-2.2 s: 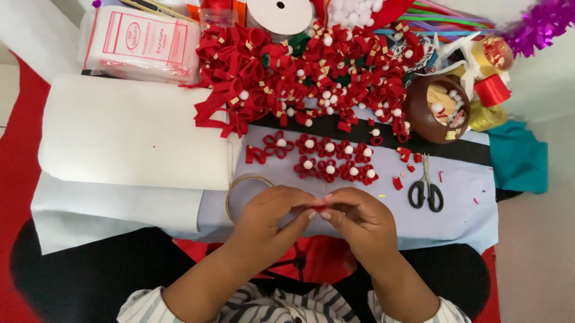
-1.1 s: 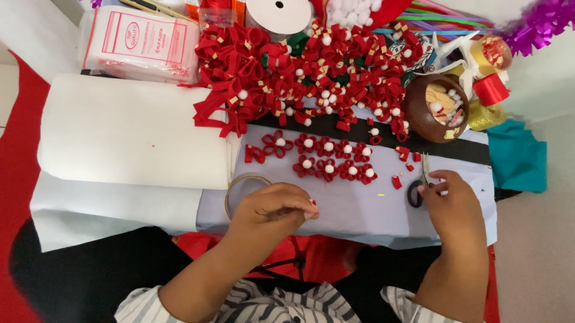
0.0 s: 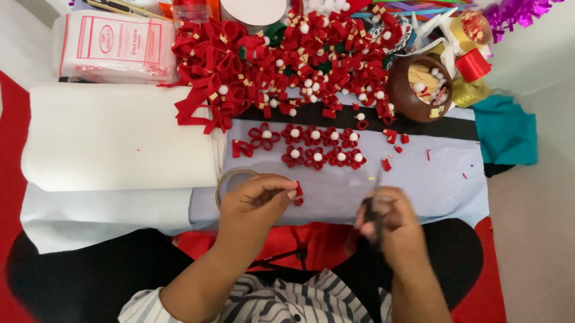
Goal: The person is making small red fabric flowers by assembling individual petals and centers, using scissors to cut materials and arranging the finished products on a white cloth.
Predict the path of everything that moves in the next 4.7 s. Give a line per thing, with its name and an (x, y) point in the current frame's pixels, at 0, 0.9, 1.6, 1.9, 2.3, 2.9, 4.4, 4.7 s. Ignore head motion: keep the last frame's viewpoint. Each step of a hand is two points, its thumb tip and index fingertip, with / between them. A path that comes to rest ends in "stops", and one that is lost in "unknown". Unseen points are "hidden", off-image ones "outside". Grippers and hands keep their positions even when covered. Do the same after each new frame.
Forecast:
black-handled scissors: (375, 215) (340, 263) (340, 264) (339, 265) (336, 266) (338, 266) (421, 165) (421, 165)
red fabric petal loop: (298, 189) (335, 219) (336, 222) (337, 224) (338, 228) (342, 234) (320, 209) (316, 201)
left hand: (291, 196)/(295, 187) (326, 227)/(332, 220) (326, 229)/(334, 223) (329, 230)/(335, 224) (332, 230)/(336, 227) (334, 237)/(339, 233) (307, 218)/(316, 204) (303, 208)/(309, 197)
right hand: (360, 227)/(369, 195) (323, 270)/(328, 244) (324, 269)/(330, 244) (325, 270)/(329, 245) (325, 270)/(330, 247) (325, 268)/(333, 246) (333, 219)/(331, 204) (322, 209)/(322, 200)

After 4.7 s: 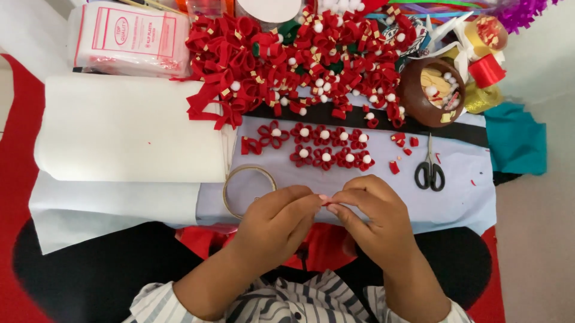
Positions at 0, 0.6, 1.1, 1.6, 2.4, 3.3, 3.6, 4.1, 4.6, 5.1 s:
red fabric petal loop: (326, 202) (324, 199) (323, 202) (319, 201) (294, 209) (292, 203) stops
left hand: (314, 209)/(321, 198) (313, 204)/(317, 191) (314, 211)/(325, 202) (309, 209)/(316, 203) (293, 215)/(296, 214) (295, 212)/(298, 208) (289, 212)/(291, 207) (289, 207)/(287, 207) (292, 205)/(292, 202) (287, 197)/(289, 197)
right hand: (332, 209)/(332, 201) (330, 206)/(332, 198) (328, 207)/(330, 199) (330, 210)/(335, 201) (317, 199)/(315, 189) (322, 204)/(312, 186) (321, 204)/(310, 184) (320, 203)/(310, 185) (318, 206)/(306, 184) (316, 202)/(306, 183)

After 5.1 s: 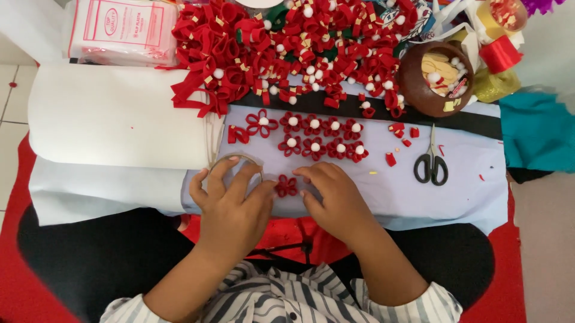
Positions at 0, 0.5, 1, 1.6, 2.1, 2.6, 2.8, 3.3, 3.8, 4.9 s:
left hand: (270, 185)/(272, 185) (274, 184)/(272, 185) (273, 183)/(275, 188) (258, 169)/(263, 167) (267, 175)/(265, 167) (269, 174)/(264, 172) (269, 171)/(262, 174) (271, 179)/(271, 172) (271, 185)/(272, 172) (275, 195)/(279, 185)
right hand: (303, 192)/(293, 172) (299, 191)/(287, 186) (299, 192)/(288, 177) (294, 196)/(299, 183) (292, 191)/(297, 185) (293, 199)/(295, 187) (293, 200)/(295, 185) (292, 199)/(295, 183) (293, 197)/(289, 179) (302, 185)/(295, 177)

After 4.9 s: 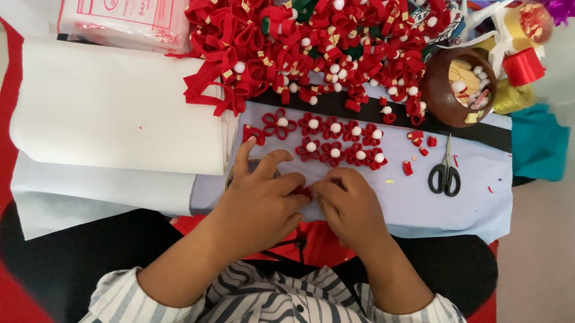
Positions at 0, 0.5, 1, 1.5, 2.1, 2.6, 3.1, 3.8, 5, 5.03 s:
black-handled scissors: (445, 172) (445, 172) (445, 172) (445, 172) (439, 178) (459, 180) (391, 209) (375, 210) (334, 243) (335, 244)
red fabric petal loop: (309, 191) (320, 185) (333, 203) (336, 213) hidden hidden (347, 215) (343, 206) (331, 196) (333, 198)
left hand: (298, 209)/(301, 198) (298, 209)/(300, 199) (319, 211)/(322, 199) (295, 201)/(304, 189) (328, 205)/(327, 203) (343, 223)/(358, 217) (343, 224)/(351, 190) (328, 209)/(340, 202) (324, 204)/(311, 171) (325, 207)/(313, 173)
right hand: (321, 197)/(315, 188) (331, 193)/(327, 186) (338, 212)/(338, 205) (453, 183)/(463, 172) (432, 184)/(448, 177) (425, 190)/(460, 158) (354, 222)/(390, 186) (340, 224)/(374, 186) (315, 253)/(321, 226) (316, 254)/(322, 228)

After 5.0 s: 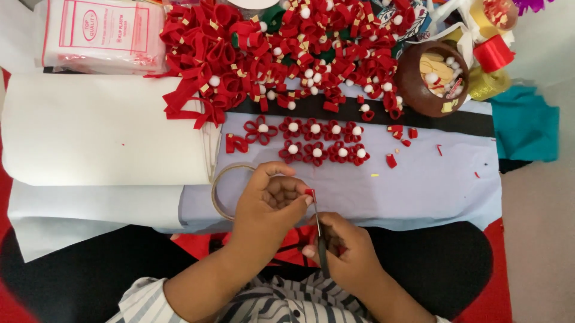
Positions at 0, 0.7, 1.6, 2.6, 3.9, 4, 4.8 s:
black-handled scissors: (321, 240) (333, 265) (414, 212) hidden (413, 167) stops
red fabric petal loop: (310, 193) (334, 222) (344, 237) (276, 168) (293, 174) stops
thin red fabric offcut: hidden hidden (365, 198) (343, 159) (383, 189) stops
left hand: (307, 203)/(292, 172) (328, 229)/(328, 218) (336, 236)/(346, 230) (266, 177)/(280, 163) (281, 176)/(285, 163) (281, 176)/(286, 163) (276, 176)/(289, 163)
right hand: (304, 251)/(309, 225) (320, 270)/(325, 244) (398, 218)/(424, 197) (341, 171)/(342, 153) (301, 176)/(300, 167) (302, 175)/(299, 168) (303, 174)/(298, 180)

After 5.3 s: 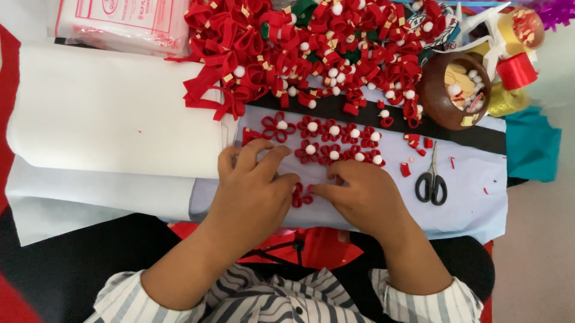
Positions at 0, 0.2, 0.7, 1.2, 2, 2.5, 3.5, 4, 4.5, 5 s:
left hand: (293, 180)/(295, 179) (293, 179)/(292, 179) (293, 182)/(288, 180) (293, 182)/(286, 182) (294, 184)/(289, 182) (289, 191)/(290, 182) (290, 196)/(287, 189) (287, 194)/(285, 189) (287, 209)/(292, 189) (288, 205)/(293, 185)
right hand: (322, 183)/(318, 186) (321, 183)/(314, 187) (328, 185)/(320, 181) (319, 188)/(317, 185) (315, 188)/(316, 187) (320, 192)/(317, 181) (315, 200)/(305, 182) (315, 200)/(305, 182) (311, 204)/(316, 201) (310, 204)/(317, 201)

